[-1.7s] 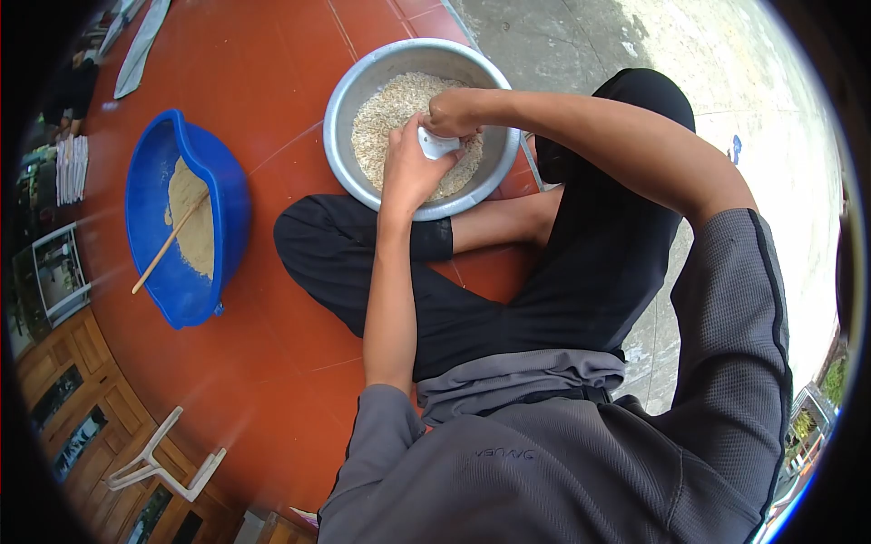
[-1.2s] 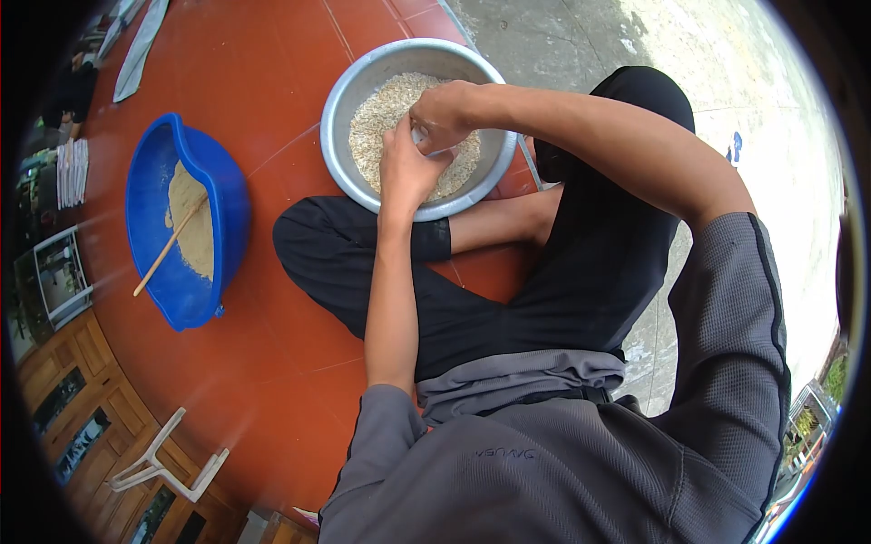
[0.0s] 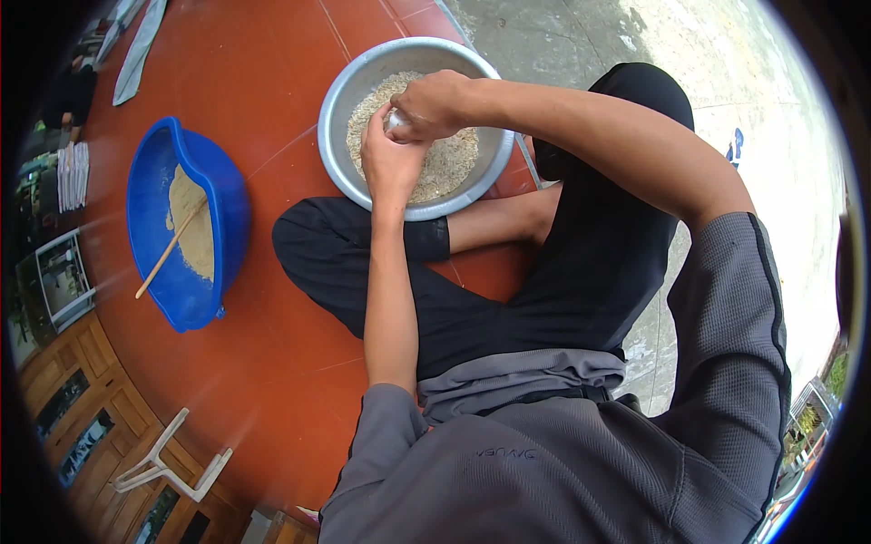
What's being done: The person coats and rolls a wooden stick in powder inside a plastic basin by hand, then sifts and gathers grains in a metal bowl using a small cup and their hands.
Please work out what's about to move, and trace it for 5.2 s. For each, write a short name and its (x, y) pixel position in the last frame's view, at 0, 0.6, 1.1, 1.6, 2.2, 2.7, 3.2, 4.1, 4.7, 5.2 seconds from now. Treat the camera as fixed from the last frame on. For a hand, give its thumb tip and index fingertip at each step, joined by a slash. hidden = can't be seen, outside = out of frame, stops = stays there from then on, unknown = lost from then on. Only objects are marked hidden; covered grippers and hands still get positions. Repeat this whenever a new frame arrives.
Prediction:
small white cup: (397, 124) (377, 120) (375, 117) (401, 93) (351, 113) (416, 23) (419, 38) stops
left hand: (432, 132)/(391, 106) (400, 108)/(374, 99) (343, 116)/(375, 103) (379, 111)/(385, 108) (350, 118)/(365, 113) (378, 119)/(389, 112) (376, 124)/(374, 115) (449, 145)/(422, 127) (409, 117)/(389, 115) (407, 117)/(401, 130)
right hand: (394, 139)/(411, 113) (363, 113)/(401, 104) (381, 118)/(377, 102) (398, 86)/(391, 71) (344, 92)/(352, 84) (437, 10)/(444, 11) (470, 35)/(459, 24) (419, 111)/(401, 91) (428, 92)/(406, 76) (412, 106)/(393, 97)

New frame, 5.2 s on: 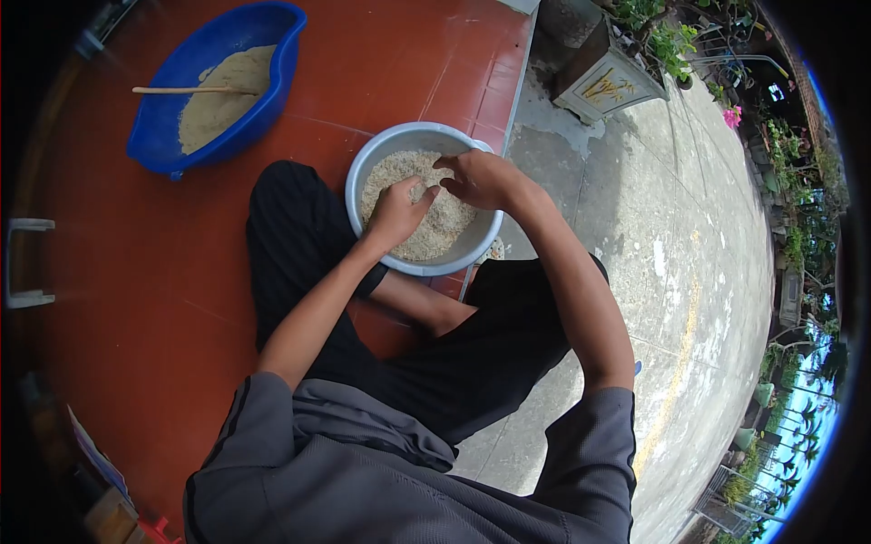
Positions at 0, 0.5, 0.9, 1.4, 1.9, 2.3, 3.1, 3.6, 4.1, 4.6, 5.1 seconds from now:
left hand: (436, 188)/(422, 191) (440, 199)/(432, 192) stops
right hand: (447, 184)/(440, 168) (443, 187)/(436, 179) (438, 193)/(430, 187) (430, 194)/(430, 192) (436, 194)/(433, 188) (465, 162)/(463, 157) (485, 140)/(482, 138) (442, 190)/(432, 185) (432, 197)/(424, 193) (437, 192)/(436, 186) (439, 187)/(445, 183)

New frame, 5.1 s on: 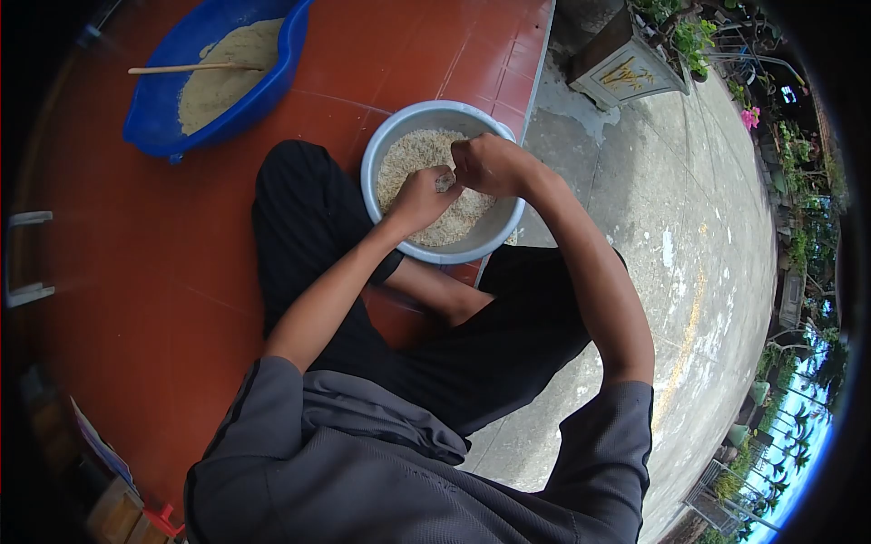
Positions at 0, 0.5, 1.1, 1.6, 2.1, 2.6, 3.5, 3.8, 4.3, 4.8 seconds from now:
small white cup: (505, 131) (505, 131) (505, 131) (505, 131) (505, 131) (505, 131) (511, 101) (475, 128) (455, 160) (425, 145)
left hand: (462, 186)/(454, 180) (466, 184)/(451, 187) (465, 183)/(451, 185) (463, 183)/(455, 177) (461, 179)/(455, 177) (453, 181)/(458, 183) (447, 177)/(453, 179) (448, 171)/(438, 146) (466, 182)/(442, 136) (442, 165)/(408, 124)
right hand: (461, 171)/(468, 167) (493, 143)/(497, 139) (526, 132)/(528, 133) (468, 174)/(464, 172) (465, 172)/(462, 172) (535, 135)/(525, 123) (535, 113)/(517, 104) (504, 130)/(485, 130) (481, 156)/(461, 155) (460, 206)/(450, 196)

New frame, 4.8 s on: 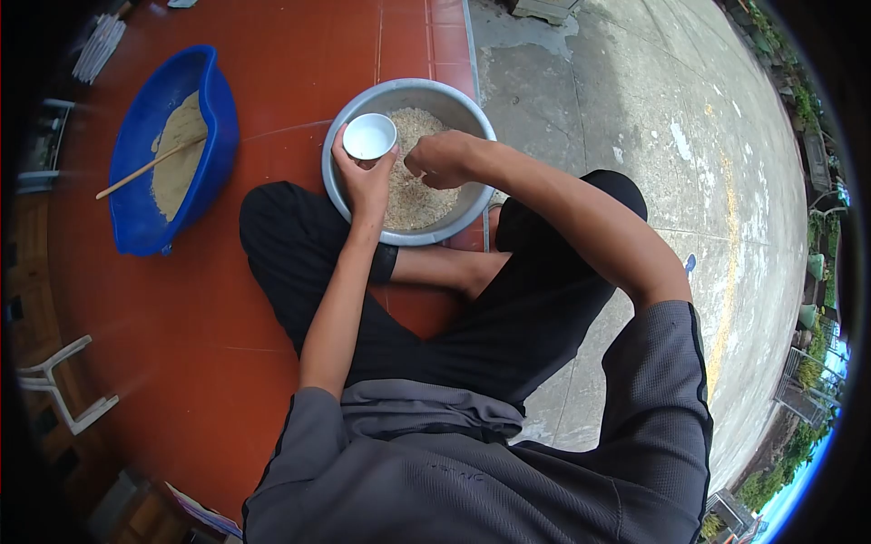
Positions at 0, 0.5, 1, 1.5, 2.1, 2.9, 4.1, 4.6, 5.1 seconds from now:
small white cup: (369, 137) (367, 139) (364, 136) (357, 129) (333, 136) (340, 132) (293, 135) (312, 129) (310, 129)
metal bowl of grains: (408, 162) (408, 162) (408, 162) (424, 158) (429, 127) (449, 128) (427, 120) (446, 124) (417, 137)
left hand: (398, 147)/(349, 124) (396, 147)/(348, 125) (393, 144)/(344, 124) (394, 142)/(336, 116) (369, 144)/(303, 123) (369, 141)/(308, 121) (331, 134)/(272, 129) (345, 132)/(285, 122) (343, 132)/(285, 123)
right hand: (433, 179)/(421, 172) (410, 199)/(408, 195) (421, 130)/(419, 113) (472, 117)/(472, 100) (491, 96)/(496, 83) (510, 93)/(507, 83) (490, 141)/(491, 128) (503, 147)/(505, 135) (482, 161)/(484, 150)

